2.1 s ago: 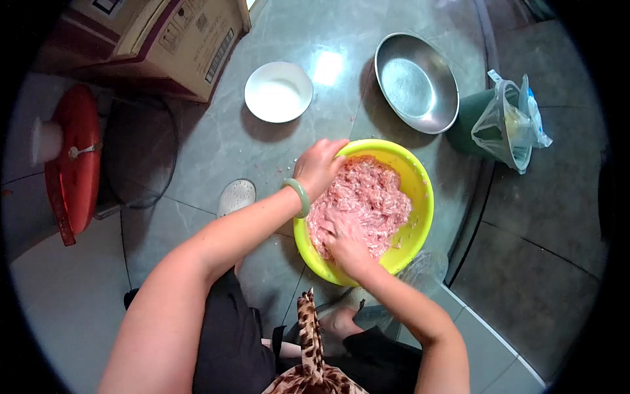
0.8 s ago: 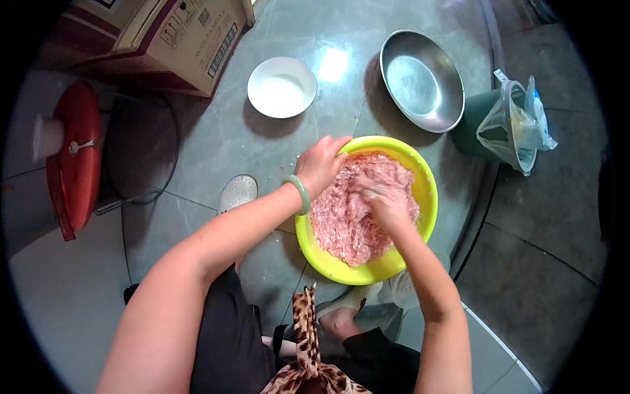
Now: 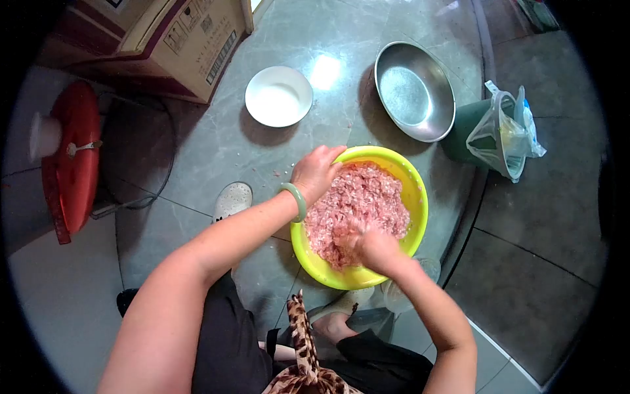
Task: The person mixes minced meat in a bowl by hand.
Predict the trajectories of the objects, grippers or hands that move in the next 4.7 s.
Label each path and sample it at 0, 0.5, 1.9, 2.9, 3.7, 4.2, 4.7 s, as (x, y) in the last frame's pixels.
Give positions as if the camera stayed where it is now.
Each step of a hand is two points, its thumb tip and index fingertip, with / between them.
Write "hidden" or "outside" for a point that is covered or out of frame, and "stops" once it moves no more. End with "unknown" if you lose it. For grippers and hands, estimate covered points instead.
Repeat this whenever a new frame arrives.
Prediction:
right hand: (348, 233)/(339, 225) (364, 181)/(362, 178) (319, 228)/(317, 219) (357, 217)/(339, 223) (329, 228)/(314, 209) (319, 248)/(318, 237) (335, 250)/(336, 234)

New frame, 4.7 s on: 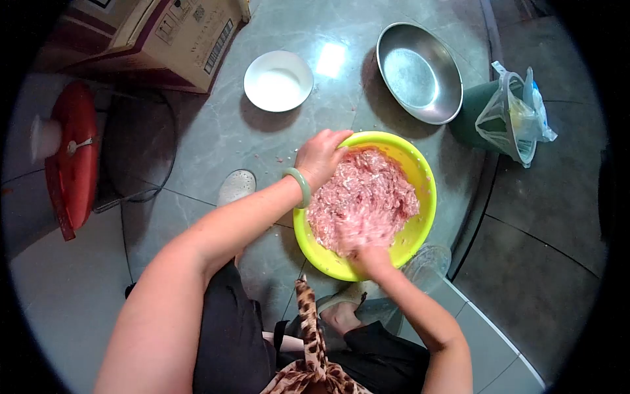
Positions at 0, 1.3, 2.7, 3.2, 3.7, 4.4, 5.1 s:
right hand: (343, 237)/(344, 221) (339, 192)/(331, 185) (354, 236)/(357, 224) (362, 161)/(363, 153) (322, 193)/(318, 172) (358, 186)/(367, 176) (345, 227)/(342, 211)

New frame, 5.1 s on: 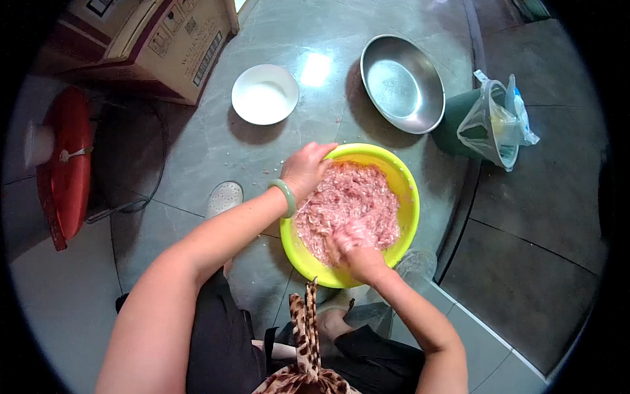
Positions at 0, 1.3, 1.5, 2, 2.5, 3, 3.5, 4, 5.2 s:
pink minced meat: (346, 212) (342, 213) (343, 210) (343, 212) (343, 211) (345, 238) stops
left hand: (322, 146)/(327, 130) (321, 146)/(326, 131) (321, 147)/(326, 132) (321, 147)/(326, 132) (322, 147)/(325, 129) (273, 173)/(304, 163) (37, 244)/(33, 222) (21, 214)/(23, 206) (48, 201)/(31, 200)
right hand: (331, 236)/(327, 220) (361, 236)/(354, 219) (324, 233)/(310, 222) (326, 243)/(322, 227) (346, 219)/(336, 203) (359, 263)/(357, 253) (373, 292)/(372, 269) (365, 269)/(362, 254) (359, 267)/(358, 252)

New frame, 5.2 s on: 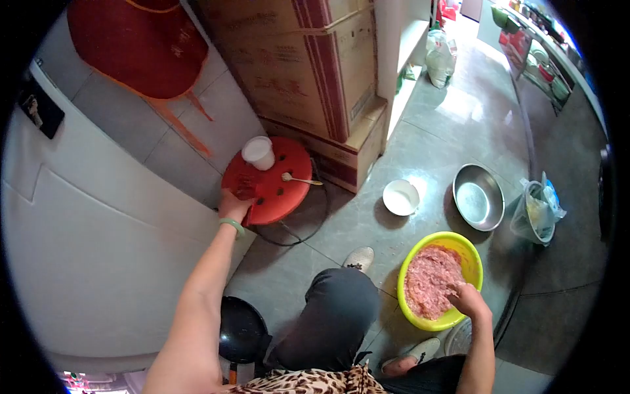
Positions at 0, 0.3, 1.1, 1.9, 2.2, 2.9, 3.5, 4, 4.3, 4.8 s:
left hand: (245, 183)/(222, 172) (244, 181)/(225, 166) (240, 179)/(221, 160) (242, 178)/(227, 158) (239, 177)/(223, 156) stops

